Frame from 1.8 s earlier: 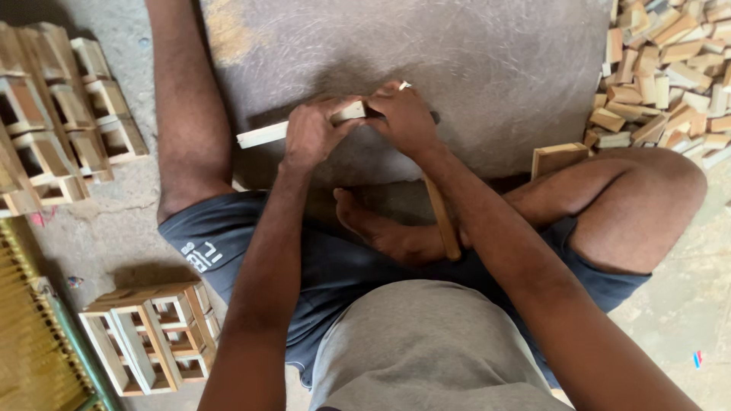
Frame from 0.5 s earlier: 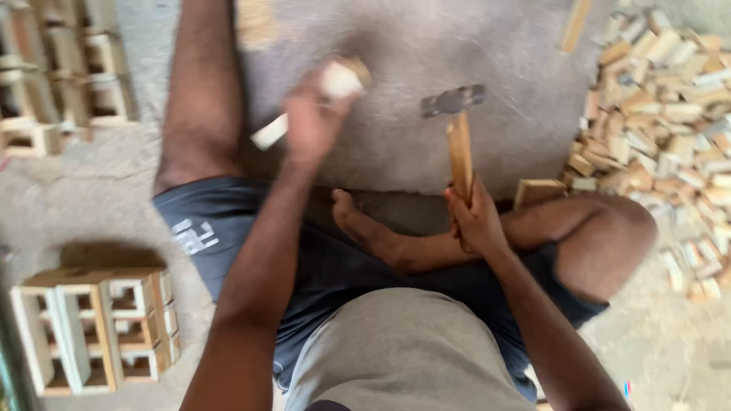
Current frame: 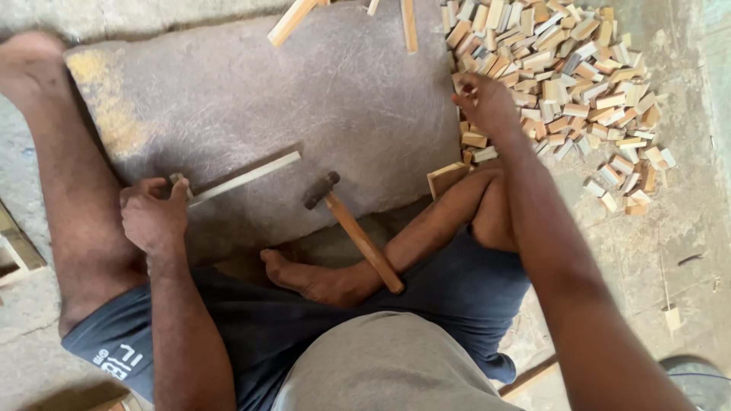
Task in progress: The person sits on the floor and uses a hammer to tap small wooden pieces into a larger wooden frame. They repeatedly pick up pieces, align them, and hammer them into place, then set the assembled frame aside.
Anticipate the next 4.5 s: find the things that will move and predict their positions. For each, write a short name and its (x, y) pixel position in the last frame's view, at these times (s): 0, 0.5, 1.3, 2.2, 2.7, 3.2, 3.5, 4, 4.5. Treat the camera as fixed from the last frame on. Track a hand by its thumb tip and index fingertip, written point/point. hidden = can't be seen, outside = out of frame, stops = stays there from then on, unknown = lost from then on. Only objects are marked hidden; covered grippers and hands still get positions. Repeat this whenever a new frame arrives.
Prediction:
hammer with wooden handle: (352, 226) (352, 226) (352, 226) (352, 226) (416, 245) (346, 234) (344, 247) stops
pale whitish wooden slat: (240, 179) (242, 177) (179, 209) (193, 212) (192, 210) (194, 200) (223, 191) (239, 199) (239, 199)
orange-tan wooden slat: (294, 19) (294, 19) (294, 19) (294, 19) (294, 19) (294, 19) (294, 19) (259, 108) (175, 273)
small wooden block: (179, 186) (176, 181) hidden hidden hidden (213, 187) (262, 158) (272, 176) (272, 176)
small wooden block: hidden (475, 66) (259, 176) (253, 188) (222, 201) (191, 214) (171, 221) (178, 232) (178, 232)
left hand: (184, 184)/(163, 186) (205, 166)/(178, 150) (241, 198)/(228, 173) (255, 195)/(247, 178) (250, 199)/(215, 150) (194, 215)/(173, 194) (170, 228)/(156, 208) (141, 194)/(102, 169) (144, 247)/(142, 211)
right hand: (450, 102)/(457, 93) (462, 82)/(474, 58) (244, 199)/(244, 186) (301, 215)/(311, 185) (351, 256)/(338, 242) (332, 244)/(339, 226) (303, 59)/(310, 65) (280, 144)/(253, 141) (276, 193)/(282, 171)

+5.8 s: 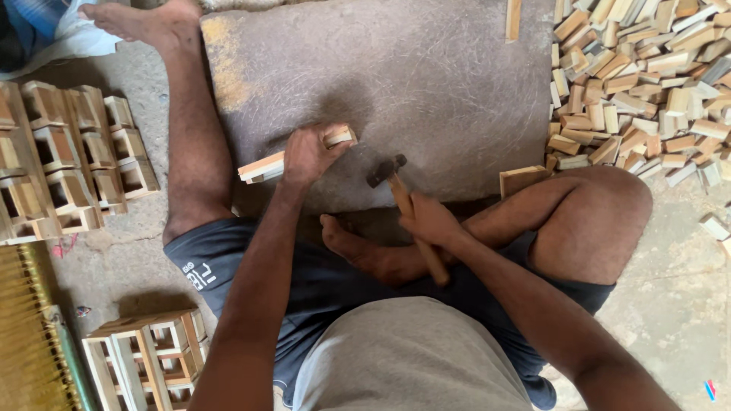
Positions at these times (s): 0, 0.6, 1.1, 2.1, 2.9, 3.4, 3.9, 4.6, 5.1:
hammer with wooden handle: (407, 211) (410, 143) (411, 132) (442, 153) (560, 184) (471, 134) (419, 227) stops
pale whitish wooden slat: (299, 163) (295, 157) (287, 164) (317, 143) (311, 141) (312, 131) (400, 168) outside (200, 386)
orange-tan wooden slat: (296, 153) (287, 151) (273, 162) (320, 137) (310, 135) (310, 127) (375, 170) outside (172, 396)
left hand: (351, 145)/(342, 126) (347, 144)/(339, 121) (336, 143)/(323, 98) (372, 134)/(368, 116) (367, 133)/(363, 121) (365, 125)/(362, 109) (339, 128)/(351, 102) (133, 403)/outside (211, 381)/(170, 383)
right hand: (399, 217)/(409, 203) (399, 174)/(414, 146) (401, 181)/(411, 167) (423, 181)/(429, 185) (468, 203)/(468, 183) (454, 185)/(461, 182) (396, 222)/(391, 196) (351, 224)/(345, 199) (381, 206)/(373, 186)

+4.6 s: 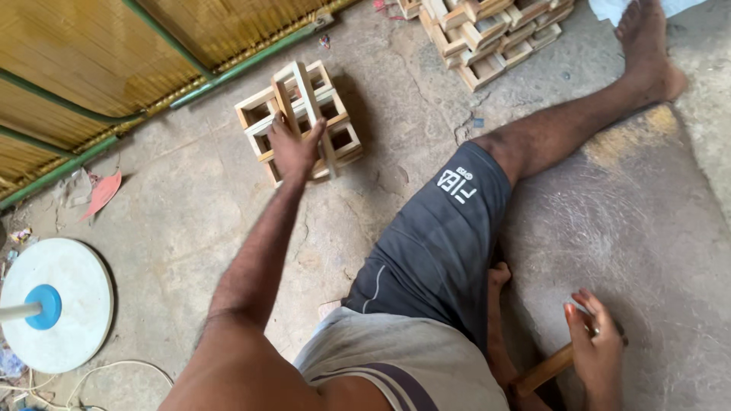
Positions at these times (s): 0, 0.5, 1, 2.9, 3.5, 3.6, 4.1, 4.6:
pale whitish wooden slat: (314, 114) (326, 168) (342, 167) stops
orange-tan wooden slat: (290, 121) (312, 143) (338, 141) stops
cream wooden slat: outside outside outside outside outside outside outside (629, 277)
left hand: (331, 125)/(296, 114) (333, 179)/(325, 140) (339, 143)/(326, 89) (673, 282)/(699, 272) (607, 253)/(632, 246) (607, 256)/(631, 248) (609, 265)/(628, 255) (639, 227)/(649, 248)
right hand: (571, 311)/(583, 294) (581, 330)/(591, 315) (567, 348)/(579, 340) outside outside outside outside outside

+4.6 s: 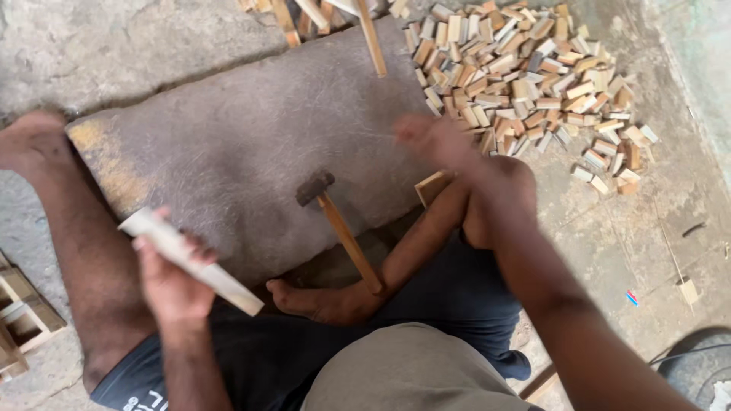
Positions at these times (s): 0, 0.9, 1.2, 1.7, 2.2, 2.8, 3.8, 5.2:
hammer with wooden handle: (339, 228) (339, 228) (339, 228) (339, 228) (339, 228) (436, 271) (334, 276) (334, 276)
cream wooden slat: (192, 263) (174, 278) (157, 283) (172, 264) (199, 259) (194, 259) (229, 240) (112, 269)
small orange-tan wooden block: hidden (353, 167) (254, 233) (245, 222) (249, 226) hidden (173, 255) (186, 290)
left hand: (138, 247)/(169, 221) (121, 251)/(129, 229) (98, 261)/(110, 234) (240, 234)/(227, 216) (255, 235)/(245, 216) (250, 233)/(241, 222) (171, 239)/(148, 233) (31, 272)/(29, 235)
right hand: (404, 138)/(397, 129) (355, 165)/(360, 153) (262, 231)/(253, 222) (255, 230)/(248, 217) (270, 241)/(254, 212) (362, 287)/(357, 259) (446, 147)/(436, 131) (245, 228)/(236, 206)

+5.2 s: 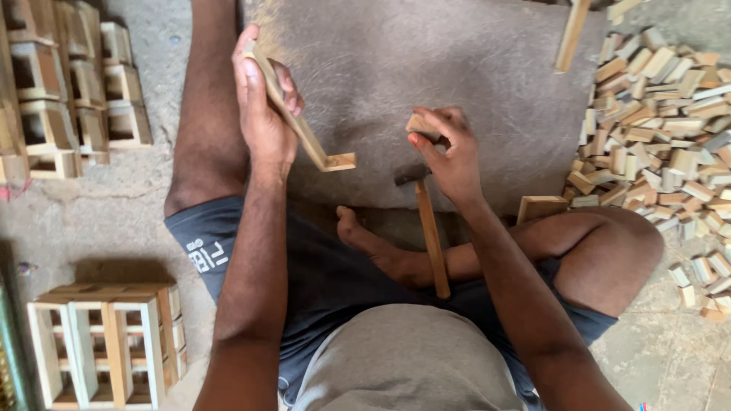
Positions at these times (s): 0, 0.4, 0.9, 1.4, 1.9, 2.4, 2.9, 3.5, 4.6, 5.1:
hammer with wooden handle: (428, 226) (428, 226) (428, 226) (428, 226) (428, 226) (428, 226) (427, 216) (451, 156) (436, 208) (436, 208)
cream wooden slat: (287, 106) (282, 107) (290, 110) (293, 113) (331, 132) (335, 134) (331, 134) (334, 128) (352, 125) (352, 125)
tan wooden slat: (572, 32) (572, 32) (572, 32) (572, 32) (572, 32) (572, 32) (572, 32) (572, 32) (504, 79) (355, 150)
small orange-tan wooden block: (340, 162) (341, 161) (346, 162) (346, 184) hidden hidden hidden hidden (407, 115) (407, 115)
small light brown wooden block: (424, 126) (412, 125) (389, 132) (390, 120) (396, 132) (397, 133) (391, 136) hidden (295, 132) (295, 132)
left hand: (243, 70)/(249, 33) (238, 67)/(246, 34) (255, 67)/(248, 37) (232, 62)/(263, 35) (396, 140)/(396, 112) (395, 142)/(394, 118) (391, 141)/(388, 124) (390, 139)/(384, 118) (313, 100)/(309, 80) (329, 99)/(344, 81)
right hand: (412, 136)/(418, 110) (410, 135)/(418, 107) (395, 129)/(391, 122) (390, 133)/(392, 110) (393, 143)/(394, 124) (393, 144)/(397, 128) (413, 213)/(412, 218) (446, 186)/(458, 174) (495, 154)/(480, 141) (370, 226)/(378, 198)

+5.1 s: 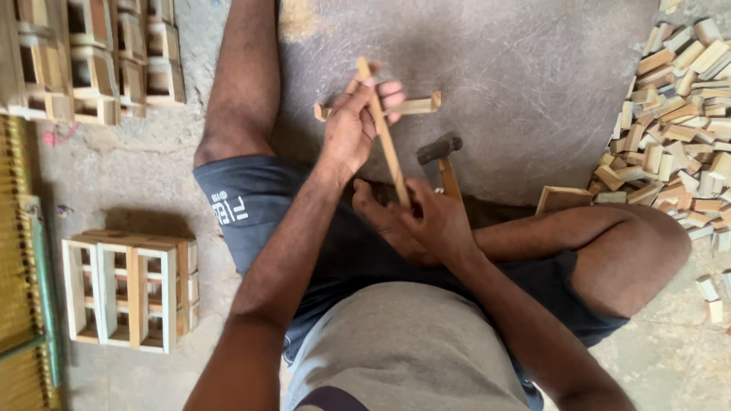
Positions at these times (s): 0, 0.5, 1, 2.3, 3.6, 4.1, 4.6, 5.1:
hammer with wooden handle: (450, 186) (450, 186) (463, 200) (501, 155) (502, 142) (509, 153) (498, 132) (458, 147)
cream wooden slat: (379, 108) (373, 117) (369, 118) (358, 103) (363, 103) (361, 99) (359, 95) (407, 144)
tan wooden slat: (384, 132) (380, 109) (383, 111) (363, 92) (373, 97) (366, 91) (362, 86) (431, 156)
left hand: (362, 82)/(378, 65) (434, 115)/(427, 92) (431, 117)/(431, 94) (332, 91)/(307, 66) (424, 112)/(430, 61) (421, 111)/(432, 43) (411, 109)/(420, 46) (398, 70)/(408, 48)
right hand: (393, 211)/(404, 184) (472, 206)/(480, 186) (447, 215)/(459, 194) (478, 182)/(483, 187) (494, 168)/(502, 158) (486, 198)/(496, 196) (479, 176)/(486, 174) (427, 216)/(403, 191)

